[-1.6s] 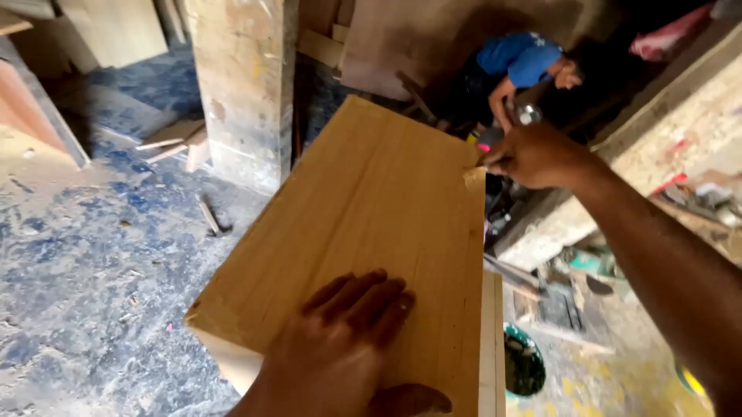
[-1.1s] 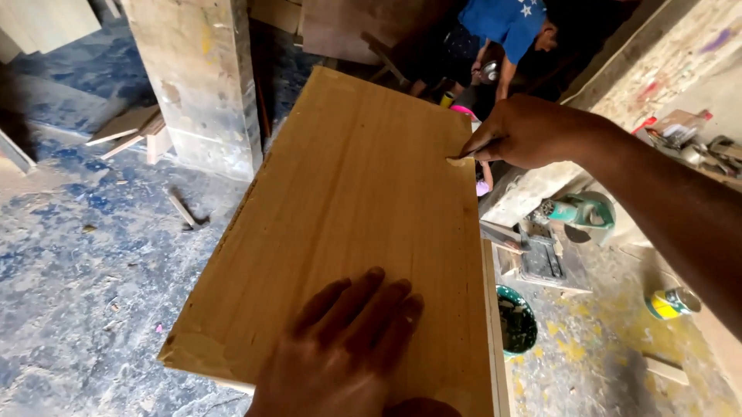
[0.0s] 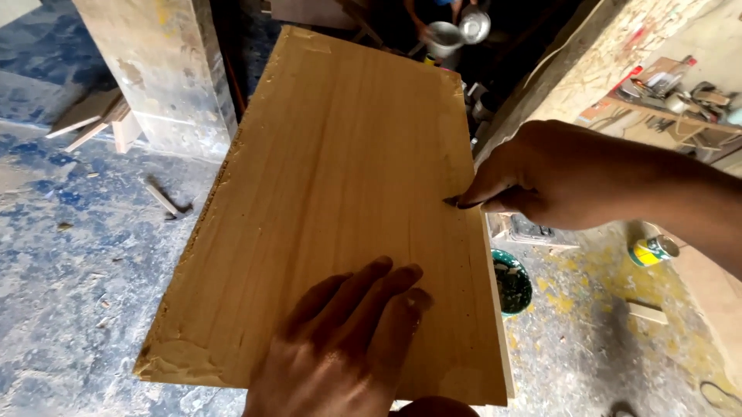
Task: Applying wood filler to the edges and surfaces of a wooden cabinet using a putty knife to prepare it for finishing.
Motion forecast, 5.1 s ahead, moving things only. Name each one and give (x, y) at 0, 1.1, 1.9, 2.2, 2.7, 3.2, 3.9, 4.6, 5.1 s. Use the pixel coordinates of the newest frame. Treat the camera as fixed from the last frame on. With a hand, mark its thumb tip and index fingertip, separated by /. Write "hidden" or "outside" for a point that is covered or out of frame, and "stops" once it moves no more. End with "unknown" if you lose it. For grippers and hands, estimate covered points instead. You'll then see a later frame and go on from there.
wide metal putty scraper: (466, 202) (480, 201) (455, 99) (460, 95) (468, 156) (465, 265) (519, 273) (512, 298) (471, 256)
left hand: (473, 404)/(415, 310) (456, 360)/(390, 280) (450, 347)/(392, 292) (472, 374)/(411, 300) (474, 402)/(407, 313) outside/(407, 323) outside/(402, 302) (439, 369)/(374, 272) (468, 403)/(388, 285)
right hand: (491, 205)/(458, 204) (506, 227)/(476, 225) (478, 96)/(442, 110) (471, 109)/(440, 114) (480, 171)/(442, 170) (511, 261)/(450, 268) (571, 330)/(511, 305) (539, 361)/(503, 345) (521, 259)/(459, 264)

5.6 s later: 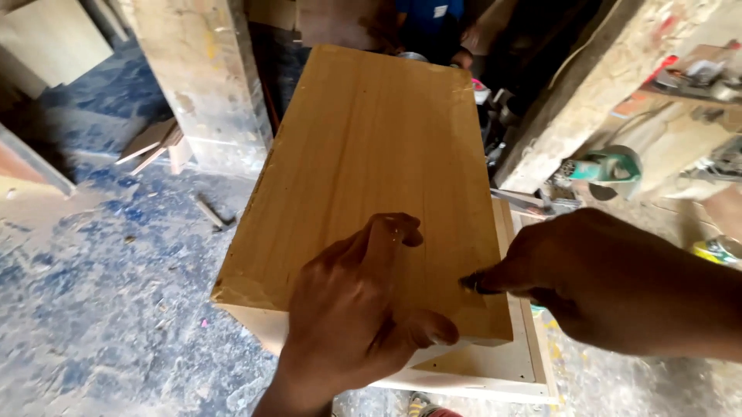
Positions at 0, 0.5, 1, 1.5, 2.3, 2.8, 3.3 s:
wide metal putty scraper: (477, 284) (491, 333) (562, 268) (495, 239) (561, 271) (589, 273) (625, 299)
left hand: (464, 321)/(410, 241) (464, 341)/(414, 250) (415, 317)/(401, 240) (416, 261)/(395, 230) (412, 250)/(385, 228) (356, 293)/(306, 250) (564, 390)/(562, 390)
right hand: (528, 290)/(472, 290) (525, 380)/(481, 344) (627, 312)/(548, 303) (547, 246)/(495, 274) (615, 234)/(573, 275) (628, 263)/(595, 247) (660, 295)/(623, 279)

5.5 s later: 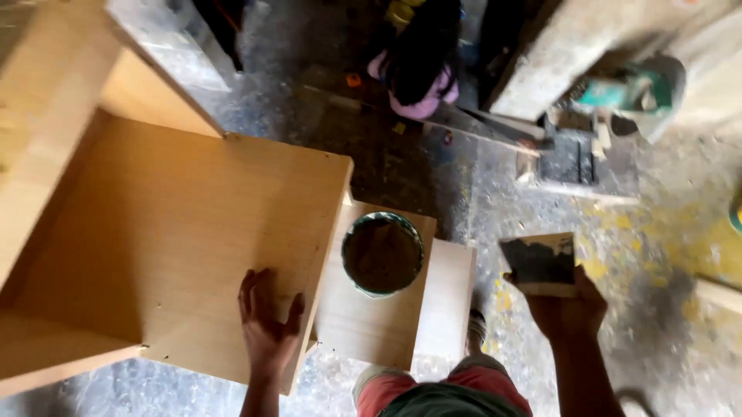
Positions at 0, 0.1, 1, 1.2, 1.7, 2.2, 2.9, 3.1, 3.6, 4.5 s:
wide metal putty scraper: (541, 263) (510, 248) (252, 139) (248, 138) (248, 134) (250, 134) (246, 121) (243, 126) (235, 142) (238, 138)
left hand: (297, 295)/(270, 272) (295, 286)/(266, 264) (257, 201)/(223, 198) stops
right hand: (553, 274)/(546, 246) (498, 258)/(510, 237) (238, 136)/(225, 132) (249, 134)/(235, 129) (250, 138)/(242, 133) (248, 138)/(245, 130) (256, 138)/(243, 135) (252, 143)/(241, 141) (247, 144)/(241, 145) (241, 134)/(242, 136)

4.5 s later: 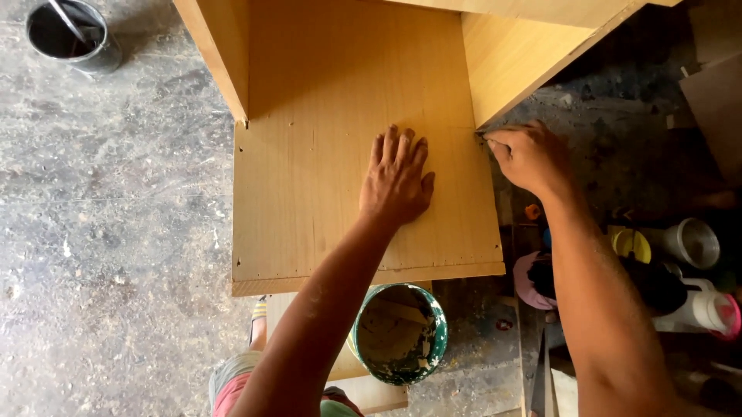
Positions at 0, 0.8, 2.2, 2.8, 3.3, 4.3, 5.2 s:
wide metal putty scraper: (489, 138) (483, 146) (494, 169) (482, 145) (490, 133) (521, 239) (523, 238)
right hand: (496, 141)/(490, 141) (491, 155)/(482, 139) (496, 165)/(493, 167) (491, 155)/(481, 138) (503, 142)/(499, 152) (528, 261)/(522, 237) (526, 252)/(512, 238)

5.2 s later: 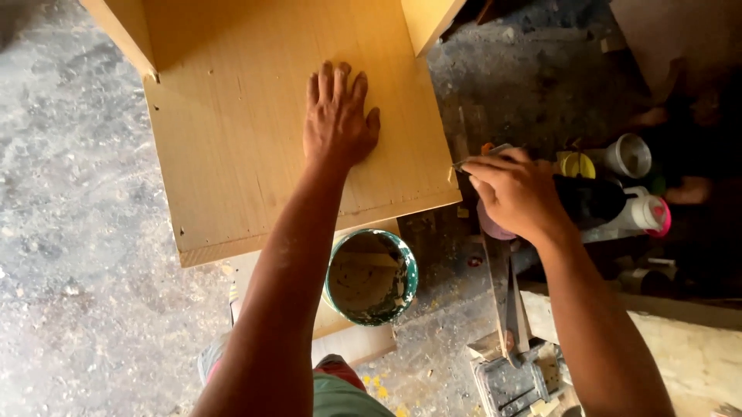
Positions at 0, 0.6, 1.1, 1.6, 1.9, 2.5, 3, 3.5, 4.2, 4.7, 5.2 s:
wide metal putty scraper: (475, 163) (469, 175) (474, 171) (474, 173) (460, 165) (490, 286) outside outside (428, 259) (437, 299) (441, 320)
green and yellow can of wood filler: (371, 277) (371, 277) (371, 277) (371, 277) (371, 277) (371, 277) (371, 277) (371, 277) (374, 271) (379, 296) (372, 305)
left hand: (376, 109)/(360, 73) (376, 109)/(361, 74) (376, 111)/(361, 77) (375, 112)/(359, 77) (374, 112)/(360, 80) (374, 114)/(362, 83) (403, 229)/(408, 220) (366, 266)/(365, 261) (368, 277)/(367, 257) (362, 284)/(364, 281) (358, 285)/(354, 287)
right hand: (479, 177)/(465, 166) (473, 195)/(456, 187) (464, 194)/(453, 180) (477, 191)/(474, 202) (467, 175)/(455, 176) (513, 298)/(499, 294) outside outside/(476, 413) (432, 259)/(430, 251) (437, 304)/(441, 292) (441, 321)/(446, 306)

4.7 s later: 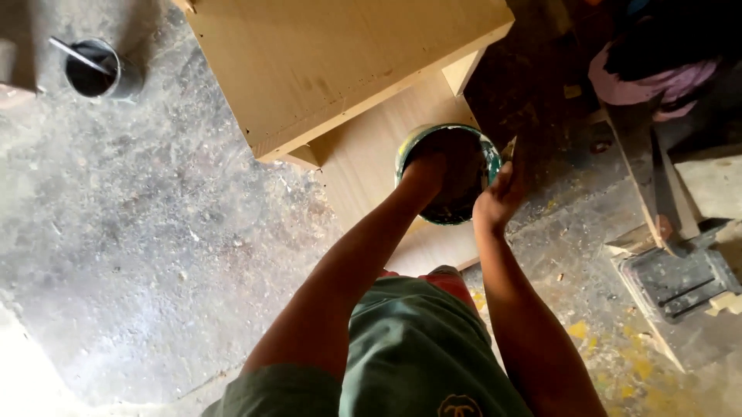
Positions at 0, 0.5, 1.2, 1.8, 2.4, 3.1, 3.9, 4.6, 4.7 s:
wide metal putty scraper: (508, 156) (512, 173) (486, 164) (473, 140) (480, 187) (464, 193) (485, 218) (393, 271) (364, 251)
flat wooden stirring stick: hidden hidden (419, 187) (424, 164) (417, 168) (438, 173) (399, 149) hidden hidden
green and yellow can of wood filler: (448, 174) (441, 182) (428, 182) (419, 174) (428, 145) stops
left hand: (435, 173)/(436, 171) (430, 175)/(427, 179) (418, 174)/(415, 188) (420, 171)/(417, 174) (404, 200)/(407, 167) (441, 194)/(448, 165) (400, 147)/(397, 127) (253, 243)/(261, 228) (239, 249)/(246, 235)
right hand: (508, 161)/(513, 149) (510, 171)/(517, 157) (487, 179)/(489, 166) (477, 137)/(469, 140) (496, 162)/(488, 171) (481, 163)/(467, 174) (524, 221)/(506, 188) (421, 286)/(416, 248) (368, 262)/(376, 243)

